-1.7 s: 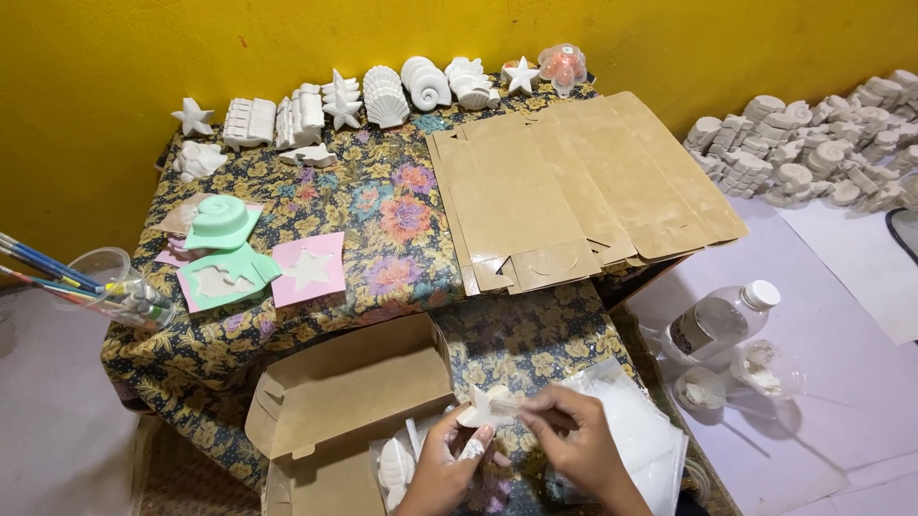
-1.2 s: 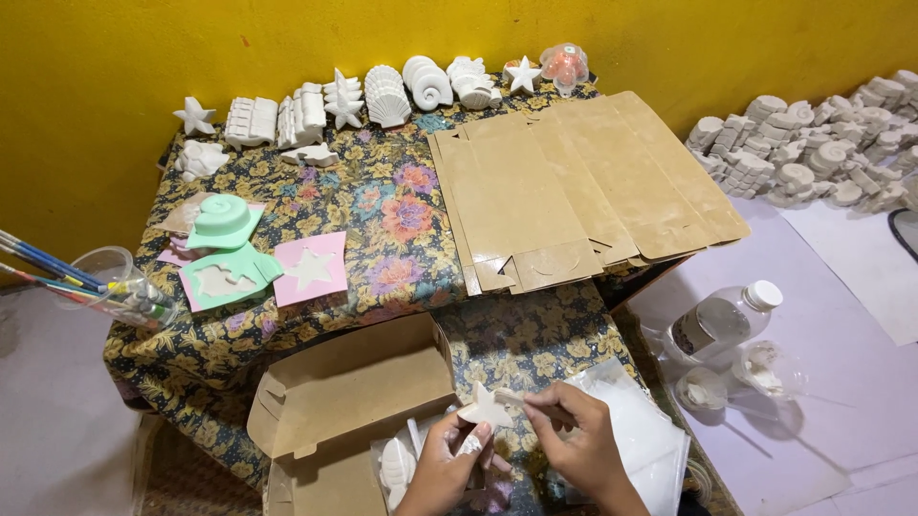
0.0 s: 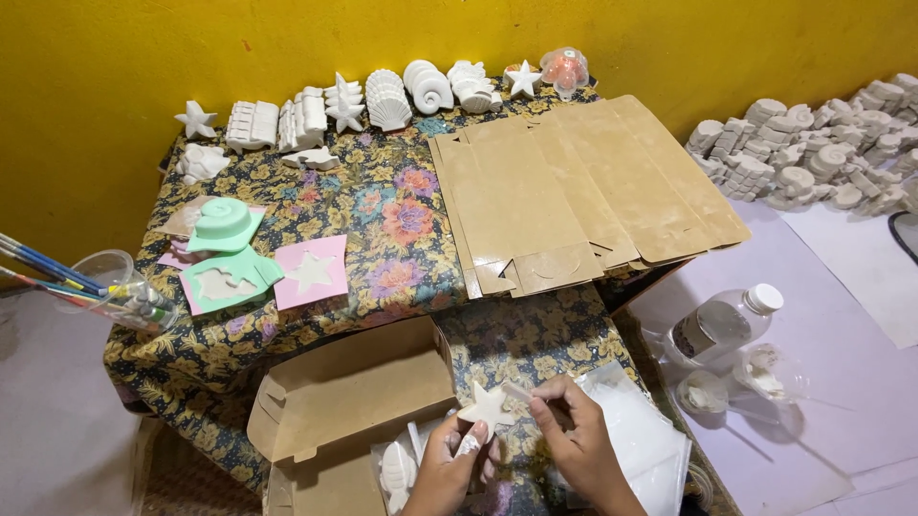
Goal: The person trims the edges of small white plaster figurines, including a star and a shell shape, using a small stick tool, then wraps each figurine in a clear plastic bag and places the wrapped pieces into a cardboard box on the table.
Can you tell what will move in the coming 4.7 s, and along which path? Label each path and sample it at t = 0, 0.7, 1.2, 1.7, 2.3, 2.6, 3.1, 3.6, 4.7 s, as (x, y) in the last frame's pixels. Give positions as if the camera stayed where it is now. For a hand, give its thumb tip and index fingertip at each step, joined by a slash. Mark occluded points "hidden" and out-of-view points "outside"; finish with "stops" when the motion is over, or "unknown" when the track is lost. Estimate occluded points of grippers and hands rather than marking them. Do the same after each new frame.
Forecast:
white plaster star figurine: (488, 407) (485, 405) (484, 405) (505, 435) (479, 414) stops
small flat stick tool: (519, 393) (505, 415) (505, 414) (529, 413) (513, 402) (505, 414) (506, 416) (507, 416) (529, 383)
left hand: (487, 419)/(493, 436) (488, 421)/(491, 440) (488, 421)/(489, 444) (500, 429)/(517, 440) (468, 411)/(483, 426) (469, 412)/(481, 430) (468, 412)/(472, 439) (460, 414)/(468, 438) (463, 417)/(486, 431)
right hand: (532, 402)/(531, 406) (520, 420)/(531, 433) (518, 418)/(527, 424) (511, 418)/(509, 416) (525, 414)/(519, 405) (517, 423)/(520, 430) (516, 423)/(516, 429) (517, 423)/(516, 425) (535, 394)/(535, 406)

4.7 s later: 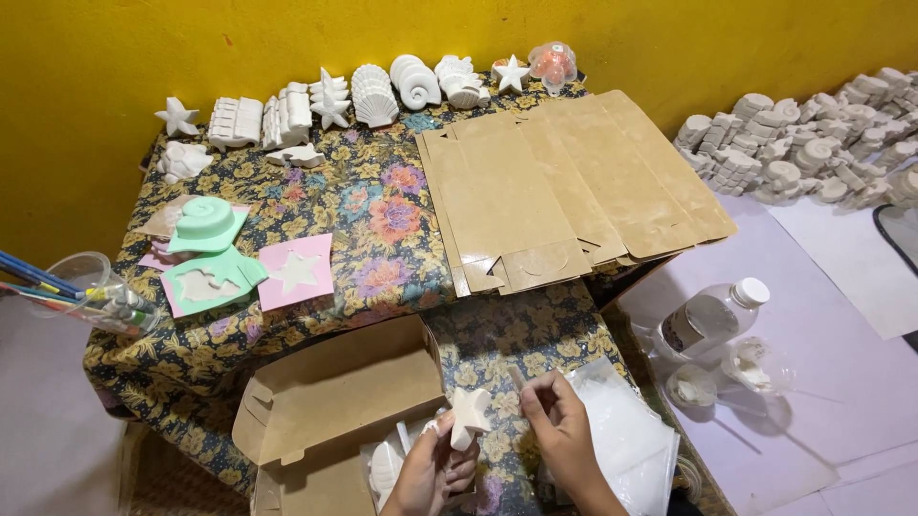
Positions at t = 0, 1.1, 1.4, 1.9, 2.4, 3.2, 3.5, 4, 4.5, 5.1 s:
white plaster star figurine: (468, 416) (473, 397) (475, 397) (478, 401) stops
small flat stick tool: (518, 380) (513, 380) (502, 398) (498, 398) (494, 403) (493, 402) (492, 404) (492, 407) (487, 408) (481, 409)
left hand: (453, 415)/(475, 429) (463, 442)/(458, 400) (460, 437)/(460, 404) (463, 443)/(464, 407) (464, 443)/(467, 409) (463, 442)/(467, 409) (463, 442)/(466, 409) (460, 441)/(462, 408) (464, 439)/(464, 399) (473, 431)/(459, 395)
right hand: (524, 391)/(523, 403) (525, 398)/(521, 387) (508, 411)/(505, 401) (505, 413)/(507, 413) (505, 415)/(509, 415) (506, 414)/(512, 417) (506, 414)/(514, 417) (505, 419)/(513, 422) (525, 417)/(524, 418) (496, 414)/(500, 427)

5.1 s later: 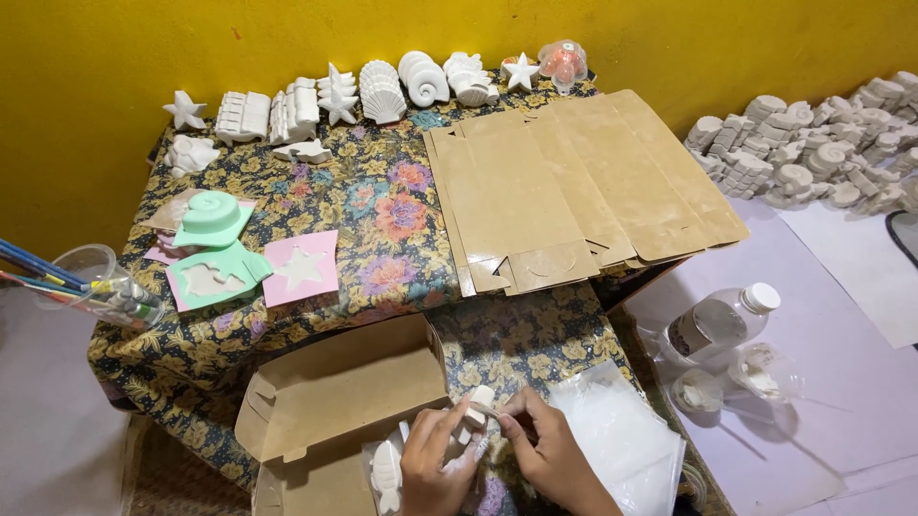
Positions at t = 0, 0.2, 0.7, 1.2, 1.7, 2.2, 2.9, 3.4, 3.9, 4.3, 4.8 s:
white plaster star figurine: (478, 406) (479, 406) (481, 411) (475, 425) (476, 411) (462, 397) (466, 397) (472, 407) (473, 396) (480, 399) (482, 398)
small flat stick tool: (485, 410) (485, 409) (513, 380) (513, 425) (513, 426) (486, 410) (506, 392) (499, 394) (502, 393) (486, 403) (484, 401)
left hand: (477, 432)/(462, 396) (476, 429)/(465, 397) (487, 434)/(469, 403) (442, 406)/(462, 394) (462, 411)/(463, 391) (455, 405)/(447, 384) (460, 435)/(460, 389) (461, 435)/(462, 401) (467, 433)/(455, 395) (463, 433)/(463, 406) (460, 435)/(465, 402)
right hand: (499, 416)/(503, 429) (498, 415)/(504, 430) (519, 393)/(514, 398) (497, 439)/(480, 414) (505, 428)/(491, 393) (499, 416)/(501, 425) (517, 401)/(516, 412) (507, 401)/(511, 414) (512, 409)/(508, 413) (494, 418)/(504, 426) (492, 416)/(501, 430)

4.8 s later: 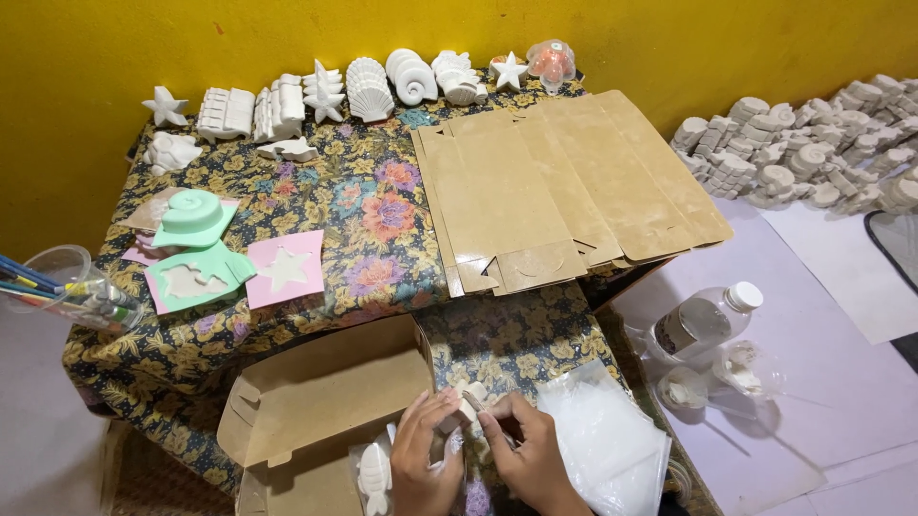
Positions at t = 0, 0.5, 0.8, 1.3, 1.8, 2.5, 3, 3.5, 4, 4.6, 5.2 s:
white plaster star figurine: (470, 400) (470, 402) (467, 401) (480, 413) (467, 402) (471, 405) (469, 404) (471, 407) (451, 411) (467, 410) (466, 410)
small flat stick tool: (473, 403) (473, 400) (484, 396) (518, 402) (486, 398) (483, 401) (478, 417) (490, 392) (479, 406) (472, 411) (470, 412)
left hand: (449, 437)/(454, 404) (447, 438)/(454, 406) (452, 435)/(457, 404) (470, 444)/(462, 406) (458, 441)/(455, 404) (454, 446)/(458, 403) (455, 444)/(456, 403) (453, 445)/(459, 407) (460, 432)/(443, 419) (460, 441)/(457, 416) (465, 440)/(457, 416)
right hand: (481, 417)/(491, 432) (481, 415)/(490, 431) (488, 406)/(491, 420) (498, 404)/(495, 399) (495, 409)/(498, 424) (491, 410)/(502, 432) (490, 429)/(501, 448) (499, 405)/(506, 425) (490, 421)/(494, 428) (483, 427)/(497, 439) (481, 428)/(489, 435)

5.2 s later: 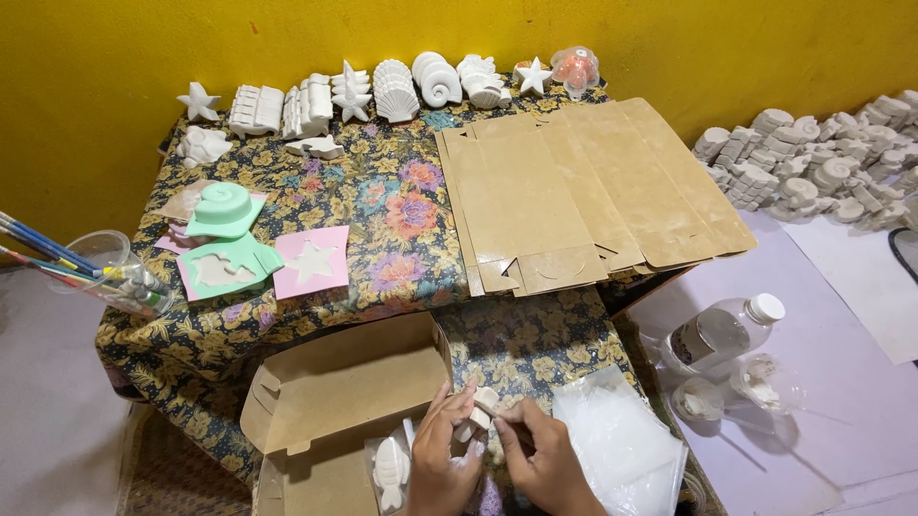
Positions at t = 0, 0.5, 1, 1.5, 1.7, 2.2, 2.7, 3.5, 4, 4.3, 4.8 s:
small flat stick tool: (486, 410) (520, 417) (497, 404) (493, 403) (486, 409) (515, 378) (527, 410) (492, 402) (490, 403) (490, 405) (520, 382)
right hand: (497, 426)/(505, 433) (495, 421)/(519, 436) (507, 417)/(509, 427) (505, 417)/(509, 424) (498, 423)/(501, 429) (520, 400)/(519, 405) (510, 418)/(507, 386) (502, 418)/(507, 427) (500, 417)/(506, 432) (499, 419)/(508, 432) (520, 399)/(519, 407)

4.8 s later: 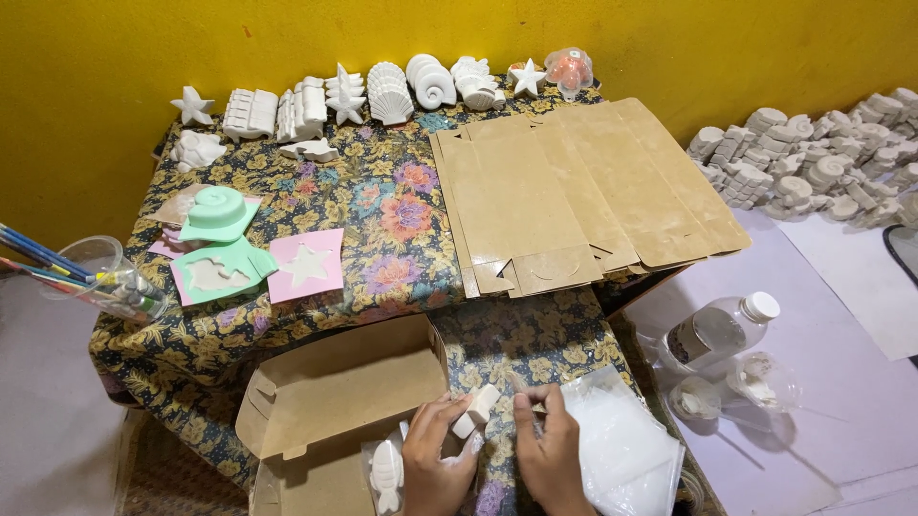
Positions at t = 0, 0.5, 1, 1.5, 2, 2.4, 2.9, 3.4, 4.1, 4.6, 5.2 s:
white plaster star figurine: (478, 409) (488, 408) (471, 400) (479, 403) (480, 402) (480, 405) (477, 410) (489, 423) (477, 403) (479, 407) (482, 409)
small flat stick tool: (516, 383) (531, 415) (480, 412) (492, 401) (489, 404) (505, 398) (493, 398) (512, 422) (484, 406) (492, 402) (518, 376)
left hand: (472, 431)/(469, 400) (469, 443)/(485, 390) (470, 429)/(462, 408) (469, 429)/(468, 409) (472, 431)/(470, 407) (468, 437)/(469, 410) (470, 438)/(468, 411) (491, 441)/(483, 403) (463, 436)/(463, 398) (467, 434)/(469, 403) (474, 437)/(473, 403)
right hand: (516, 400)/(516, 408) (503, 409)/(497, 392) (494, 424)/(491, 420) (502, 418)/(502, 410) (497, 416)/(501, 420) (510, 407)/(507, 411) (504, 411)/(505, 414) (481, 432)/(498, 388) (497, 421)/(498, 420) (499, 415)/(501, 421) (524, 394)/(524, 399)

